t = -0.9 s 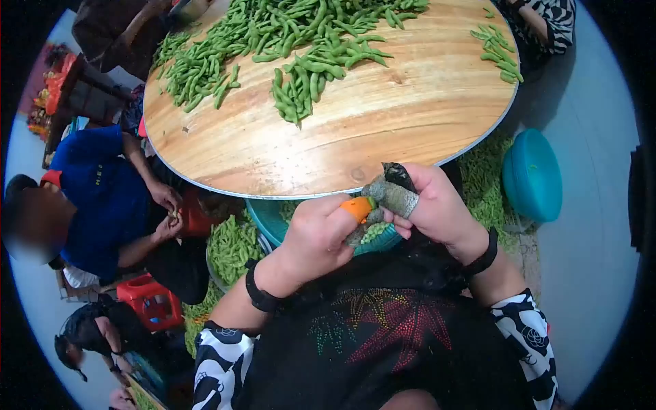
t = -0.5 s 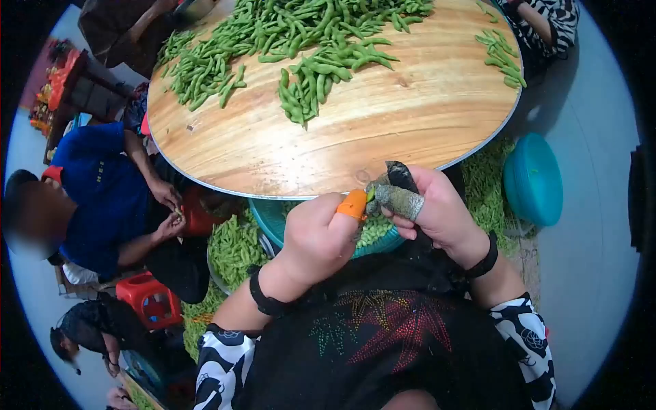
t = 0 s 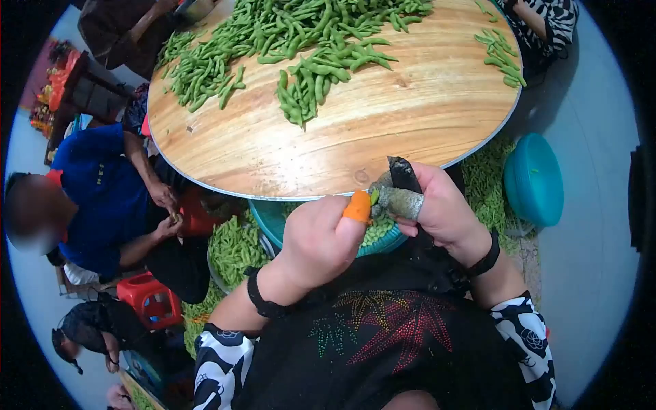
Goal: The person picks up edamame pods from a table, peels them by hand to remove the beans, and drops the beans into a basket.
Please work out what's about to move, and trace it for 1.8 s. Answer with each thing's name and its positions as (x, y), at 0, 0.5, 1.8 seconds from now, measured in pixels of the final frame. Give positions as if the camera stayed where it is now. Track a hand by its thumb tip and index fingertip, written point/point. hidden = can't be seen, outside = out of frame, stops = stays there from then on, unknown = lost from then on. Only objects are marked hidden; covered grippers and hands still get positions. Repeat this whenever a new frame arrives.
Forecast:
green edamame pod: (373, 197) (350, 184) (340, 116)
left hand: (353, 225)/(360, 207) (346, 198)/(358, 199) (349, 128)/(359, 127)
right hand: (383, 194)/(376, 194) (393, 203)/(369, 179) (384, 150)/(382, 126)

